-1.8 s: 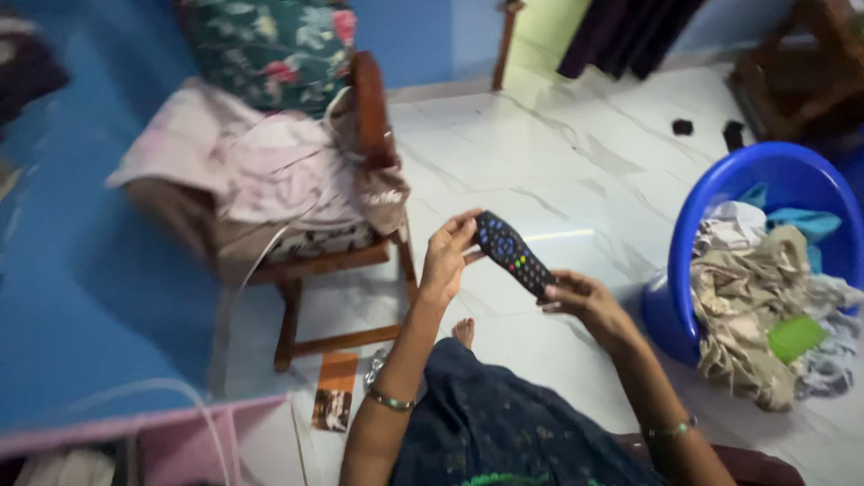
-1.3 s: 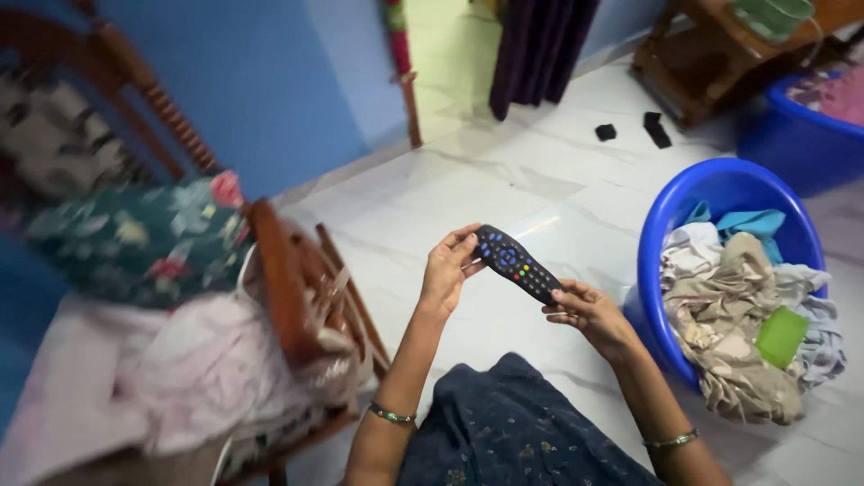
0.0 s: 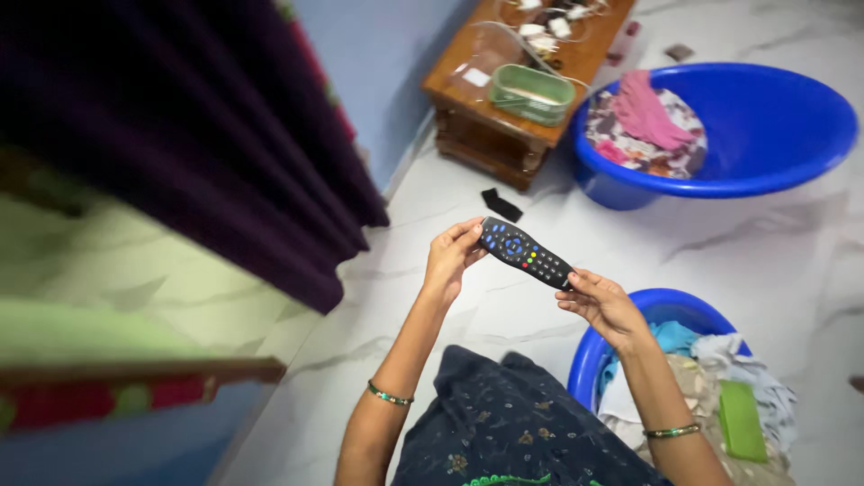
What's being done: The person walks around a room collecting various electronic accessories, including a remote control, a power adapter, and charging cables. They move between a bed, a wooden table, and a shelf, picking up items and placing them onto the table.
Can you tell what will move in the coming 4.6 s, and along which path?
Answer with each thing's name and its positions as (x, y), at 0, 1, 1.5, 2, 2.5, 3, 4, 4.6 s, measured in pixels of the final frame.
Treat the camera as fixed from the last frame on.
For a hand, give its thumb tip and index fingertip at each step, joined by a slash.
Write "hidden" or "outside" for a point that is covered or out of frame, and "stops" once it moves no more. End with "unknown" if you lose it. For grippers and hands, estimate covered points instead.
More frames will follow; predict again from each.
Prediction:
black remote control with coloured buttons: (527, 254) (634, 36) outside outside outside outside outside hidden
left hand: (478, 228)/(484, 221) (595, 38)/(592, 40) outside outside outside outside outside (511, 149)/(475, 154)
right hand: (576, 277)/(564, 274) (671, 76)/(661, 80) (675, 13)/(671, 16) outside outside outside outside (510, 85)/(472, 52)

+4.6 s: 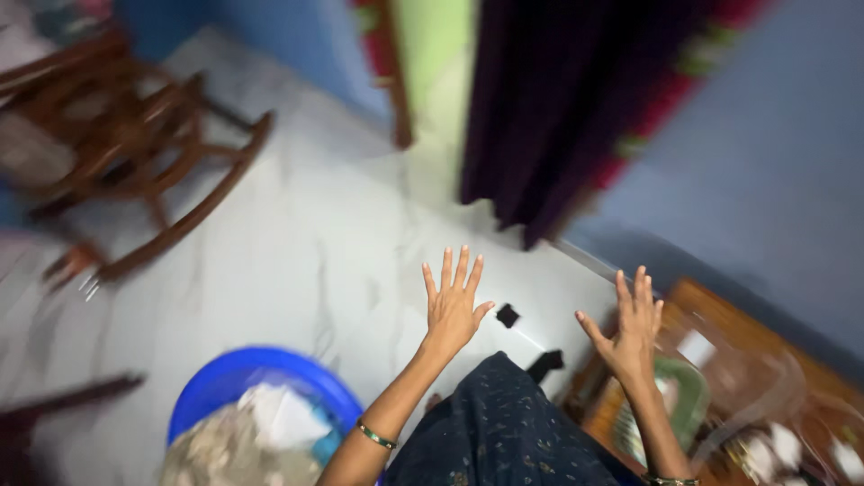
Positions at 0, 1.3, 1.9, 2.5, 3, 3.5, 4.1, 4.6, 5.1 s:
left hand: (493, 305)/(480, 256) (157, 261)/(87, 267) outside outside outside outside outside outside outside
right hand: (576, 317)/(620, 271) (189, 168)/(162, 132) outside outside outside outside outside outside outside

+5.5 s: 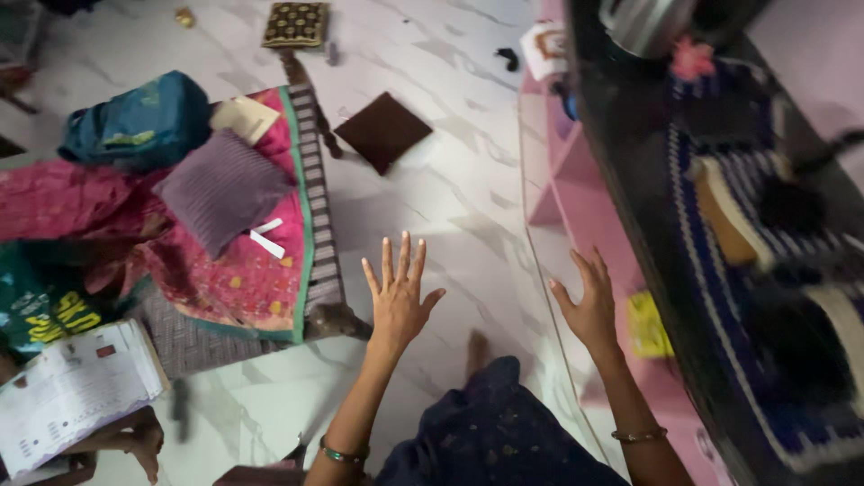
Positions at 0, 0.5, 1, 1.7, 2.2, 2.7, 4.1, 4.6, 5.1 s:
left hand: (444, 292)/(421, 241) (399, 139)/(367, 95) (332, 75)/(293, 39) outside outside outside outside outside outside
right hand: (553, 284)/(573, 252) (481, 112)/(491, 81) (410, 34)/(413, 6) outside outside outside outside outside outside

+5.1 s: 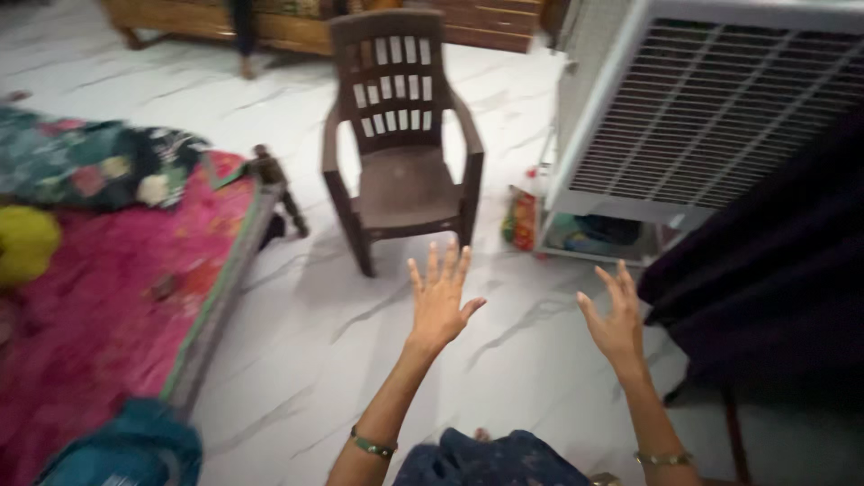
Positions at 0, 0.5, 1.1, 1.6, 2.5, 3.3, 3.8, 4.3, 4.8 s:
left hand: (485, 300)/(466, 248) (546, 184)/(533, 138) (640, 47)/outside outside (718, 133)/(776, 106) (499, 429)/outside outside outside outside
right hand: (578, 297)/(600, 268) (630, 178)/(650, 155) (772, 40)/(804, 19) outside (768, 184)/(810, 197) (427, 478)/outside outside outside outside

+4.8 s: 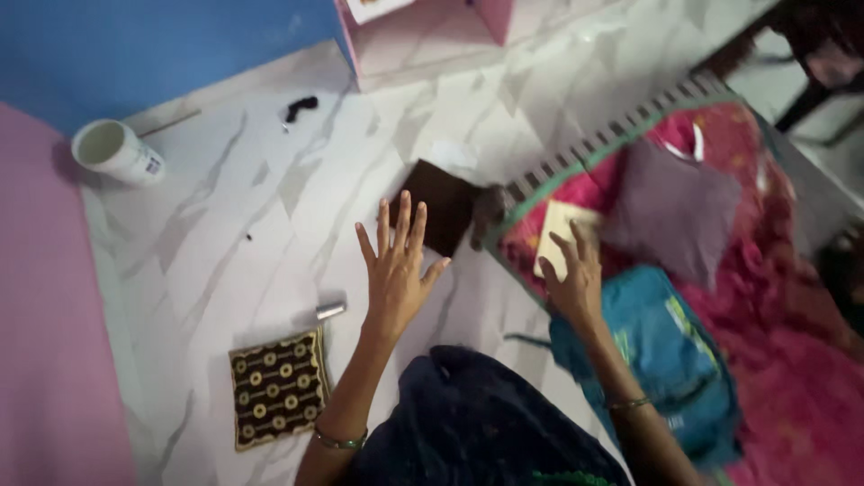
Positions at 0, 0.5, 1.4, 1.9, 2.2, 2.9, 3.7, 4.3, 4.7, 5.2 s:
left hand: (449, 261)/(421, 202) (389, 105)/(357, 52) outside outside outside outside outside outside outside outside
right hand: (541, 258)/(553, 232) (504, 97)/(514, 71) outside outside outside outside outside outside outside outside

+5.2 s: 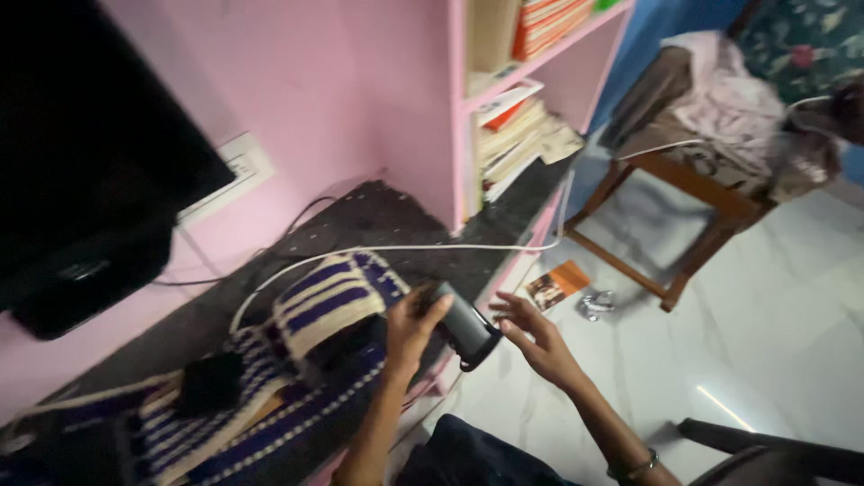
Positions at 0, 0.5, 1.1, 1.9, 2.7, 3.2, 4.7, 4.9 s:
small black box-shaped electronic device: (463, 325) (607, 296) (704, 213) (817, 165) outside outside outside outside
left hand: (447, 301)/(440, 290) (634, 273)/(621, 249) (706, 211)/(686, 211) (840, 160)/(803, 168) outside outside outside outside
right hand: (502, 325)/(499, 295) (605, 322)/(601, 292) (718, 210)/(701, 209) (852, 161)/(829, 165) outside outside outside outside

